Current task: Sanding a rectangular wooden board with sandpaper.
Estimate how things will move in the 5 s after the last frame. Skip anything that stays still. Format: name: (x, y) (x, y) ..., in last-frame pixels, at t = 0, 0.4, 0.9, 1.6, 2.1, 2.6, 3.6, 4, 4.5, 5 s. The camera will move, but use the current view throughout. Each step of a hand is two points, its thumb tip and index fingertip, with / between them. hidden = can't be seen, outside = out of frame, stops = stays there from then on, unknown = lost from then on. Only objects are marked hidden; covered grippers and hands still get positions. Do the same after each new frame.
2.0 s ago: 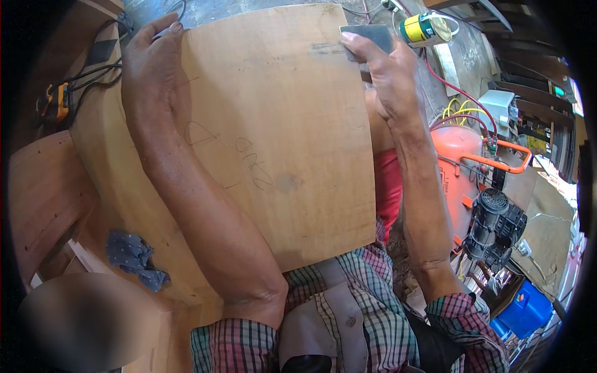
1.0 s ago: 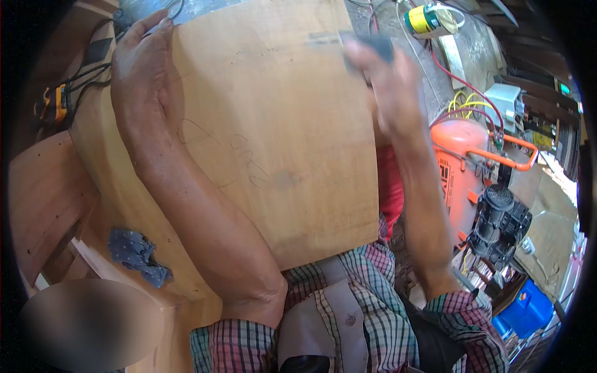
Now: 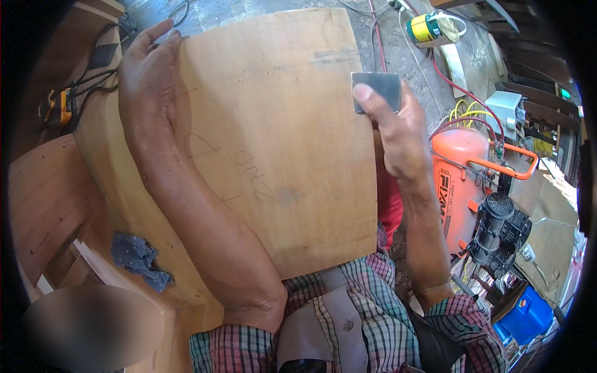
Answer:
dark gray sandpaper pad: (377, 92) (374, 57) (369, 84) (350, 59) (342, 57) (347, 73) (342, 43) (348, 70) (356, 86) (333, 15)
left hand: (174, 31)/(174, 25) (177, 28)/(172, 21) (174, 41)/(166, 35) (175, 33)/(173, 26) (171, 33)/(164, 26) (178, 28)/(171, 22) (167, 35)/(163, 27) (180, 29)/(171, 25) stops
right hand: (359, 74)/(359, 73) (358, 59)/(362, 60) (351, 80)/(356, 73) (326, 62)/(324, 65) (320, 52)/(324, 57) (321, 70)/(323, 73) (318, 49)/(327, 54) (320, 74)/(327, 69) (333, 72)/(338, 75) (316, 26)/(332, 32)

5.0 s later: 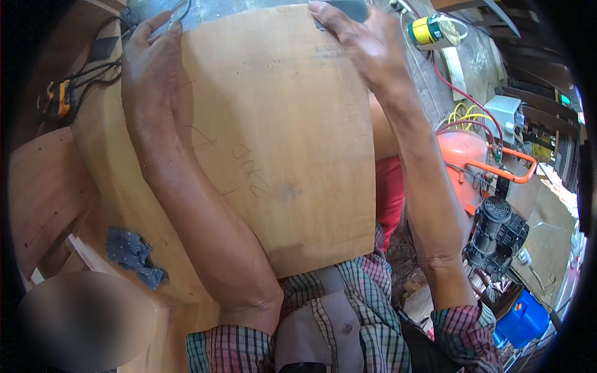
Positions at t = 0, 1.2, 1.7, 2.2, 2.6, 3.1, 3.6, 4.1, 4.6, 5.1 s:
rectangular wooden board: (277, 134) (287, 131) (286, 127) (290, 128) (290, 130) (288, 129) (292, 131) stops
dark gray sandpaper pad: (340, 12) (408, 94) (370, 90) (377, 98) (376, 78) (366, 45) (376, 81) (364, 50) (381, 78) (374, 55)
left hand: (180, 20)/(174, 13) (252, 4)/(241, 3) (266, 8)/(246, 17) (261, 7)/(243, 17) (262, 7)/(247, 21) (261, 7)/(242, 22) (266, 8)/(247, 19) (259, 11)/(240, 22) (265, 10)/(247, 21) (265, 11)/(249, 22)
right hand: (322, 23)/(337, 30) (406, 97)/(402, 76) (385, 109)/(374, 71) (382, 120)/(363, 83) (381, 93)/(358, 58) (381, 64)/(352, 36) (385, 95)/(361, 64) (378, 75)/(352, 41) (393, 101)/(369, 63) (388, 82)/(361, 43)

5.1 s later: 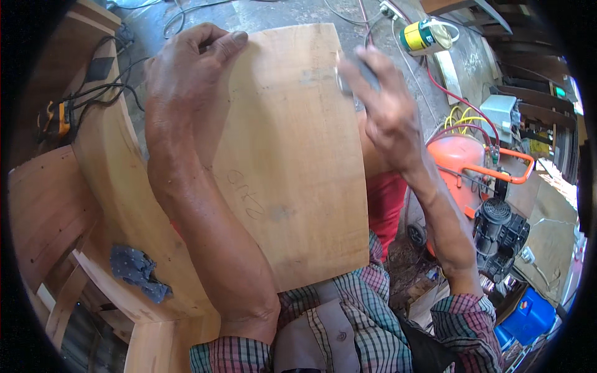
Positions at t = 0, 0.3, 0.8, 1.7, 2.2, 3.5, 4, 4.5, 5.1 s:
dark gray sandpaper pad: (356, 72) (353, 73) (352, 84) (348, 96) (338, 75) (319, 78) (318, 111) (314, 70) (323, 105)
left hand: (240, 37)/(227, 48) (241, 37)/(228, 49) (236, 34)/(222, 45) (244, 34)/(223, 40) (237, 32)/(217, 42) (237, 32)/(218, 44) (238, 33)/(215, 41) stops
right hand: (373, 98)/(341, 61) (354, 104)/(337, 65) (351, 108)/(335, 75) (346, 120)/(328, 89) (351, 99)/(322, 74) (335, 95)/(298, 66) (328, 131)/(294, 102) (323, 102)/(295, 68) (328, 127)/(300, 95)

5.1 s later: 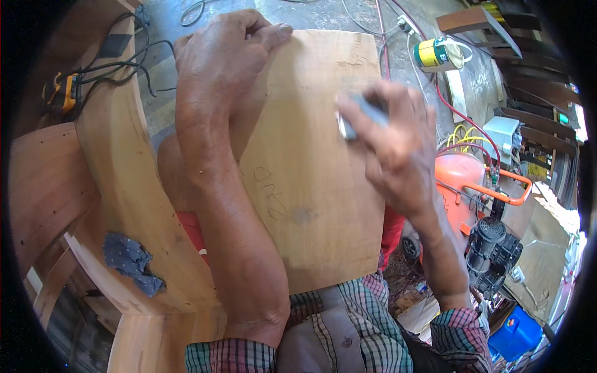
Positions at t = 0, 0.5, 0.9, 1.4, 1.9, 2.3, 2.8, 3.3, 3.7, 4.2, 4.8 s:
dark gray sandpaper pad: (361, 117) (360, 98) (367, 106) (365, 114) (335, 148) (307, 100) (311, 111) (303, 109) (307, 119) (294, 104) (286, 101)
left hand: (286, 29)/(262, 34) (282, 31)/(263, 38) (287, 32)/(264, 42) (285, 27)/(264, 35) (279, 28)/(263, 35) (285, 27)/(260, 34) (290, 23)/(262, 41) (279, 32)/(253, 47) (283, 30)/(261, 39) (275, 10)/(256, 41) outside/(257, 27)
right hand: (362, 138)/(343, 104) (363, 124)/(347, 82) (375, 130)/(353, 92) (370, 132)/(348, 96) (346, 173)/(334, 138) (317, 136)/(307, 99) (317, 141)/(312, 113) (310, 147)/(308, 120) (313, 151)/(309, 122) (296, 140)/(296, 114) (287, 138)/(284, 111)

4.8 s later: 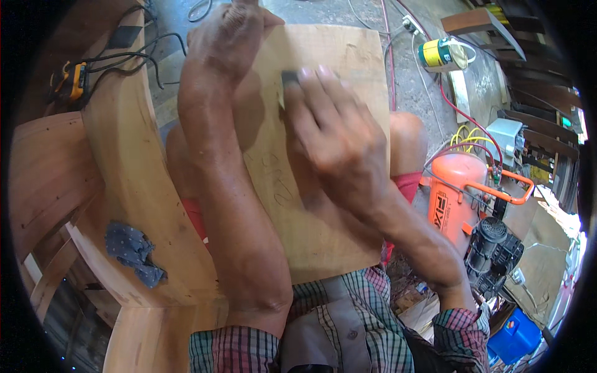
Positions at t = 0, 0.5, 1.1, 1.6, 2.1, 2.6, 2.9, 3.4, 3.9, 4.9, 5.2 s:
rectangular wooden board: (306, 149) (309, 146) (317, 145) (313, 148) (318, 149) (318, 148) (316, 148) (309, 148) stops
dark gray sandpaper pad: (298, 88) (302, 79) (338, 109) (338, 75) (364, 115) (363, 94) (386, 130) (382, 129) (408, 0) (307, 14) (330, 148)
left hand: outside/(270, 17) outside/(288, 22) (295, 17)/(273, 29) (287, 24)/(265, 29) (295, 18)/(276, 24) (285, 19)/(266, 25) (290, 23)/(272, 34) (286, 21)/(268, 32) (291, 9)/(275, 17) (239, 18)/(231, 22) (236, 14)/(224, 17)
right hand: (297, 124)/(296, 96) (303, 115)/(299, 82) (357, 134)/(338, 106) (366, 110)/(339, 73) (387, 139)/(363, 109) (380, 125)/(364, 97) (413, 136)/(402, 105) (409, 138)/(390, 109) (433, 35)/(426, 4) (325, 37)/(312, 19) (334, 167)/(322, 140)

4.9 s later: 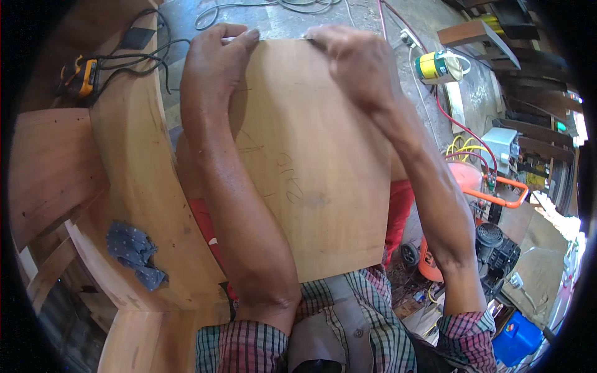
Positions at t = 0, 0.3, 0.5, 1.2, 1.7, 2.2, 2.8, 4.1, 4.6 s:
rectangular wooden board: (312, 154) (309, 155) (308, 151) (292, 154) (301, 155) (301, 155) (301, 155) (317, 160) (302, 160)
dark gray sandpaper pad: (315, 35) (333, 161) (309, 48) (412, 250) (422, 251) (416, 262) (391, 289) hidden (355, 267)
left hand: (250, 34)/(241, 36) (248, 31)/(235, 31) (246, 32)/(233, 32) (257, 45)/(241, 35) (386, 234)/(389, 202) (176, 113)/(169, 109) (152, 157)/(155, 140) (314, 40)/(273, 34) (291, 38)/(256, 52)
right hand: (330, 57)/(319, 40) (336, 178)/(326, 154) (326, 68)/(312, 51) (418, 256)/(420, 245) (432, 254)/(430, 238) (428, 265)/(440, 242) (399, 289)/(405, 271) (369, 155)/(368, 115) (347, 302)/(347, 283)

